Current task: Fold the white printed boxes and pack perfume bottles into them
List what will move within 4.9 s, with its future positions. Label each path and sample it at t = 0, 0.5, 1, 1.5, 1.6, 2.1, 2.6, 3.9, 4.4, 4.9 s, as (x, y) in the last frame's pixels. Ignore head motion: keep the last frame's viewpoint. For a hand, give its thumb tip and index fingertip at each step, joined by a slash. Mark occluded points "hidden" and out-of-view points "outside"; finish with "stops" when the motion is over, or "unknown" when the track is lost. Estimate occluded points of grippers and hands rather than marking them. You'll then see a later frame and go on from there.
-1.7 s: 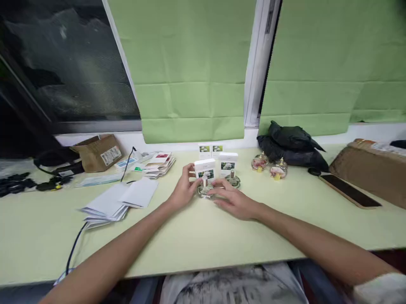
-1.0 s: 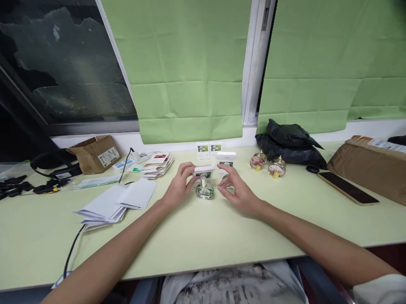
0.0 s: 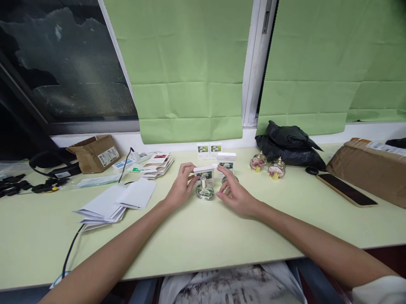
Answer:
white printed perfume box: (204, 176) (203, 175) (202, 177) (207, 175) (208, 176) (218, 190) (219, 188) (215, 193) stops
round clear glass perfume bottle: (205, 191) (205, 190) (211, 196) (217, 198) (219, 189) (221, 178) (219, 177) (215, 179) hidden hidden
left hand: (197, 177)/(199, 170) (196, 176)/(199, 170) (196, 177)/(199, 170) (193, 180)/(202, 177) (193, 181)/(203, 177) (203, 191)/(209, 184) (203, 189)/(212, 187) (216, 191)/(213, 185) stops
right hand: (219, 194)/(217, 170) (215, 205)/(207, 200) (217, 201)/(216, 196) (222, 199)/(219, 192) (226, 193)/(223, 186) (230, 182)/(227, 173) (226, 183)/(224, 175) (228, 182)/(216, 171) (218, 194)/(213, 180) (219, 192)/(217, 188)

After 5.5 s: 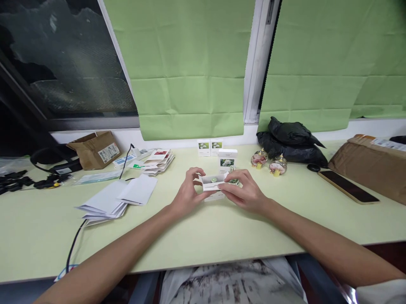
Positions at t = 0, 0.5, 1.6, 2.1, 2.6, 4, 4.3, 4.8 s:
left hand: (213, 190)/(204, 174) (209, 187)/(200, 176) (210, 188)/(209, 184) (210, 185)/(198, 173) (210, 189)/(200, 182) (210, 188)/(209, 177) (217, 197)/(214, 174) (224, 213)/(222, 182)
right hand: (228, 192)/(218, 189) (227, 191)/(219, 187) (226, 185)/(223, 171) (227, 183)/(223, 170) (229, 185)/(225, 175) (228, 181)/(223, 178) (229, 180)/(223, 179) (228, 186)/(221, 175)

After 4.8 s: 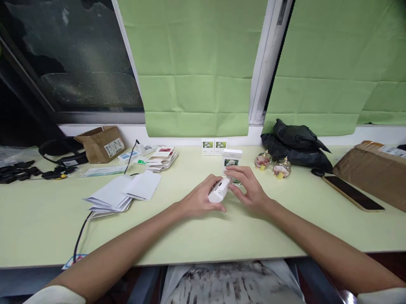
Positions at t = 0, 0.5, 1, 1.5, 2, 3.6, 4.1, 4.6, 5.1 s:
white printed perfume box: (219, 190) (216, 191) (214, 191) (214, 191) (209, 181) (196, 164) stops
white printed perfume box: (232, 160) (232, 160) (232, 160) (232, 160) (232, 160) (231, 162) (216, 168) (221, 181) (226, 182)
round clear glass perfume bottle: (238, 179) (238, 179) (238, 179) (238, 179) (238, 179) (238, 179) (237, 176) (241, 176) (251, 160)
left hand: (227, 212)/(225, 181) (225, 203)/(224, 181) (222, 201)/(223, 179) (219, 195)/(224, 176) (209, 181)/(210, 171) (214, 184)/(216, 169) (216, 182)/(206, 159) (208, 183)/(214, 177) (207, 185)/(221, 185)
right hand: (231, 186)/(226, 175) (226, 196)/(221, 186) (226, 198)/(219, 186) (225, 192)/(216, 179) (225, 189)/(216, 174) (229, 177)/(241, 155) (227, 179)/(229, 163) (232, 181)/(230, 176) (247, 162)/(251, 155)

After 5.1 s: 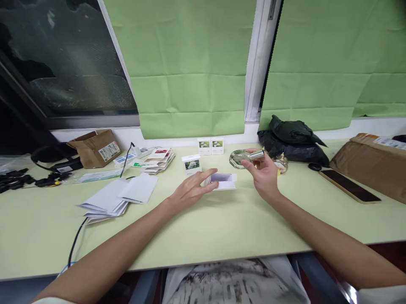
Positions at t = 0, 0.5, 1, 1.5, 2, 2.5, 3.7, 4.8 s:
round clear glass perfume bottle: (243, 158) (228, 173) (224, 175) (219, 178) (217, 178) (217, 179) hidden hidden
left hand: (204, 185)/(218, 184) (204, 186)/(217, 184) (210, 187)/(213, 179) (210, 186)/(213, 176) (210, 187)/(213, 176) (216, 191)/(215, 179) (221, 189)/(219, 185) (221, 191)/(218, 185)
right hand: (243, 160)/(246, 152) (230, 175)/(235, 164) (230, 177)/(229, 168) (229, 181)/(226, 172) (231, 179)/(226, 169) (232, 179)/(223, 169) (226, 175)/(217, 175) (229, 183)/(221, 173)

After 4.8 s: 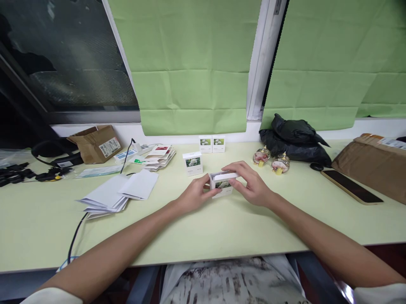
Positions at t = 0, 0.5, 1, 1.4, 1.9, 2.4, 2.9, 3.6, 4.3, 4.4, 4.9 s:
white printed perfume box: (223, 184) (222, 183) (221, 183) (223, 183) (221, 184) (223, 184) (223, 185) (224, 184) (218, 189) (218, 190) (216, 191)
left hand: (221, 189)/(219, 183) (217, 188)/(214, 170) (214, 184)/(214, 173) (215, 185)/(215, 175) (216, 184)/(208, 170) (215, 184)/(215, 181) (214, 187)/(218, 182) (226, 196)/(224, 170) (225, 198)/(226, 177) (224, 198)/(226, 178) (225, 201)/(223, 176)
right hand: (230, 181)/(223, 171) (233, 182)/(228, 176) (232, 186)/(226, 174) (229, 184)/(225, 173) (230, 187)/(224, 178) (233, 180)/(232, 167) (232, 182)/(232, 172) (235, 176)/(229, 174) (232, 182)/(227, 177) stops

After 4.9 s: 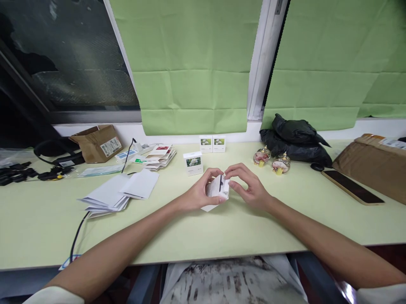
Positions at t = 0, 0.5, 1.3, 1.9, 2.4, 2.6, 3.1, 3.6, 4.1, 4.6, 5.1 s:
white printed perfume box: (193, 163) (193, 163) (193, 163) (193, 163) (193, 163) (193, 163) (193, 163) (193, 163) (194, 163) (204, 162) (207, 163)
white printed perfume box: (216, 191) (215, 193) (216, 193) (220, 191) (218, 185) (218, 184) (218, 182) (219, 180) (229, 167) (225, 163) (224, 163)
left hand: (225, 201)/(223, 176) (227, 204)/(221, 179) (225, 205)/(225, 180) (224, 200)/(225, 174) (211, 183)/(220, 174) (211, 183)/(217, 174) (212, 180)/(216, 170) (210, 179)/(214, 170) (194, 167)/(182, 157) (199, 169)/(194, 162) (201, 171)/(197, 164)
right hand: (231, 183)/(226, 180) (227, 188)/(221, 184) (224, 187)/(229, 180) (224, 179)/(223, 178) (226, 182)/(225, 166) (225, 183)/(222, 171) (227, 179)/(224, 172) (224, 184)/(224, 166) (235, 170)/(237, 155) (234, 168)/(232, 156) (232, 170)/(231, 162)

